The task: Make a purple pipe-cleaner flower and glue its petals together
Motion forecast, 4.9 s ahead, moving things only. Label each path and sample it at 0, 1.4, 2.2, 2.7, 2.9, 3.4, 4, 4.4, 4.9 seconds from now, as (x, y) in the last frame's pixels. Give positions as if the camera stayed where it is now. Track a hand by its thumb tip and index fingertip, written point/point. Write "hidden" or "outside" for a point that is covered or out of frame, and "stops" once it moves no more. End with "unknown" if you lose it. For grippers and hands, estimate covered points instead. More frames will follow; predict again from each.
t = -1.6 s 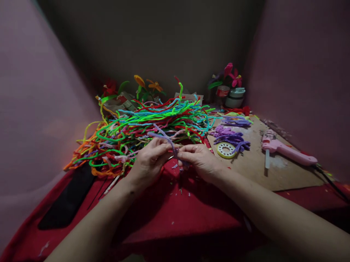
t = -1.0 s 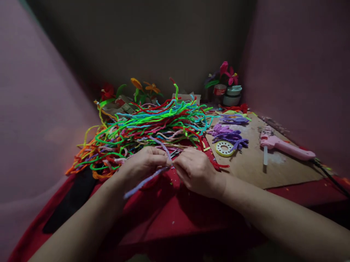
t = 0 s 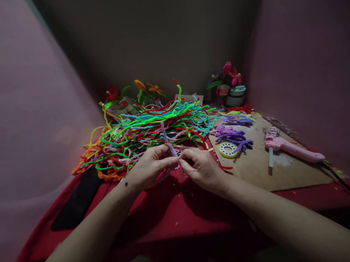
light purple pipe-cleaner petal: (174, 154) (176, 161) (179, 161) (180, 159) (186, 153) (187, 153) (182, 153) stops
left hand: (181, 160)/(179, 160) (174, 159)/(174, 165) (180, 157)/(179, 161) (176, 154)/(178, 153) (178, 165)/(186, 162) (178, 169)/(190, 167) (177, 158)/(179, 157) (180, 160)/(178, 152) (183, 160)/(180, 157)
right hand: (183, 160)/(182, 166) (176, 166)/(176, 171) (176, 168)/(177, 173) (177, 162)/(179, 166) (182, 155)/(181, 155) (181, 156)/(182, 157) (180, 160)/(184, 163) (180, 159)/(181, 164) (180, 160)/(178, 162)

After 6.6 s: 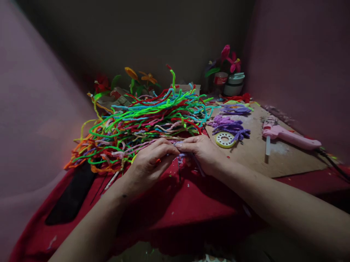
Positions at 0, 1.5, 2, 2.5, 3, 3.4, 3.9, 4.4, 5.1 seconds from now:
light purple pipe-cleaner petal: (180, 149) (177, 152) (178, 147) (180, 148) (175, 140) (171, 139) (174, 141) (170, 141) (170, 141)
left hand: (173, 158)/(180, 157) (188, 163)/(186, 154) (184, 154)/(185, 156) (183, 157)/(186, 158) (172, 145)/(174, 148) (168, 146)/(168, 151) (173, 152)/(171, 158) (172, 149)/(170, 156) (173, 150)/(170, 145)
right hand: (176, 146)/(178, 153) (174, 144)/(177, 153) (178, 139)/(178, 145) (179, 138)/(182, 146) (176, 147)/(175, 154) (176, 144)/(176, 145) (177, 142)/(178, 146) (175, 143)/(172, 154) (175, 146)/(178, 157)

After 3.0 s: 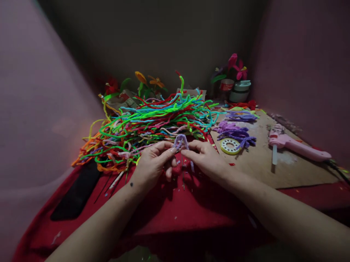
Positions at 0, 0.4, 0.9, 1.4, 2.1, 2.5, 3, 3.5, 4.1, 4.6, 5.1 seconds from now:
light purple pipe-cleaner petal: (181, 143) (178, 143) (180, 145) (177, 144) (177, 145) (182, 153) (186, 152) (184, 153) (185, 156) (178, 149) (179, 155)
left hand: (178, 148)/(180, 151) (175, 149)/(174, 154) (179, 155)/(177, 161) (178, 152)/(176, 159) (179, 153)/(176, 148) (186, 158)/(183, 159) (182, 156)/(180, 165) (185, 157)/(184, 160) (185, 163)/(184, 164) (182, 154)/(182, 159) (178, 151)/(177, 155)
right hand: (182, 151)/(181, 157) (183, 147)/(183, 149) (183, 146)/(184, 150) (182, 147)/(179, 157) (181, 149)/(183, 160) (183, 143)/(178, 147) (186, 141)/(186, 146) (183, 144)/(181, 151) (184, 144)/(187, 152) (180, 150)/(180, 150) (178, 153)/(178, 155)

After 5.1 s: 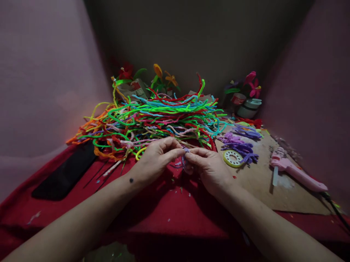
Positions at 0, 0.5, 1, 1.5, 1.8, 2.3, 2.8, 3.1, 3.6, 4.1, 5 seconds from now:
light purple pipe-cleaner petal: (186, 156) (186, 160) (183, 158) (183, 157) (184, 163) (181, 161) (181, 162) (182, 161) (190, 153) (194, 150) (193, 153)
left hand: (186, 153)/(183, 156) (187, 157)/(186, 156) (184, 152)/(184, 155) (187, 155)/(185, 159) (187, 156)/(187, 160) (184, 157)/(182, 163) (186, 154)/(180, 162) (187, 151)/(183, 158) (186, 166)/(186, 169) (173, 144)/(174, 147) (186, 160)/(187, 162)
right hand: (186, 155)/(184, 157) (185, 158)/(185, 163) (180, 164)/(181, 172) (179, 163)/(179, 176) (180, 168)/(178, 177) (177, 169)/(181, 180) (178, 168)/(183, 177) (179, 164)/(182, 173) (187, 157)/(186, 156) (189, 154)/(188, 153) (192, 159)/(192, 159)

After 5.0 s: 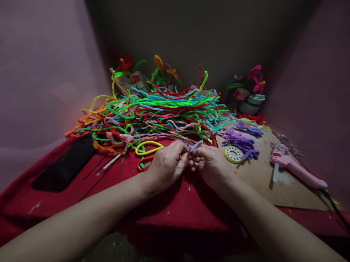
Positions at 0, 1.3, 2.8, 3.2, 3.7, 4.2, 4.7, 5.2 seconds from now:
light purple pipe-cleaner petal: (194, 147) (191, 143) (187, 145) (188, 145) (188, 145) (189, 147) (195, 137) (206, 140)
left hand: (187, 154)/(188, 156) (190, 147)/(188, 154) (186, 148)/(186, 150) (187, 147)/(186, 152) (189, 147)/(184, 153) (191, 150)/(189, 152) (180, 132)/(180, 131) (212, 131)/(206, 139)
right hand: (192, 153)/(192, 153) (189, 149)/(187, 150) (196, 143)/(192, 136) (195, 141)/(194, 137) (193, 142)/(194, 142) (196, 141)/(196, 136) (195, 140)/(192, 145) (202, 140)/(204, 152)

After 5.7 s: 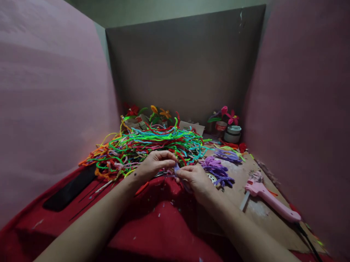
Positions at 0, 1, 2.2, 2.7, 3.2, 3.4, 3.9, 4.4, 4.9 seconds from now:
light purple pipe-cleaner petal: (177, 170) (165, 177) (173, 168) (174, 169) (176, 169) (175, 169) (169, 171) (173, 171) (175, 171)
left hand: (175, 161)/(178, 161) (168, 168)/(164, 174) (170, 174)/(171, 173) (167, 172)/(171, 175) (169, 177)/(169, 181) (167, 178)/(169, 179) (165, 170)/(169, 191) (171, 179)/(169, 188) (170, 177)/(172, 181)
right hand: (175, 171)/(177, 180) (163, 179)/(166, 188) (168, 168)/(172, 173) (170, 169)/(173, 175) (169, 172)/(172, 178) (168, 170)/(175, 176) (168, 172)/(170, 178) (172, 169)/(169, 173) (177, 164)/(174, 167)

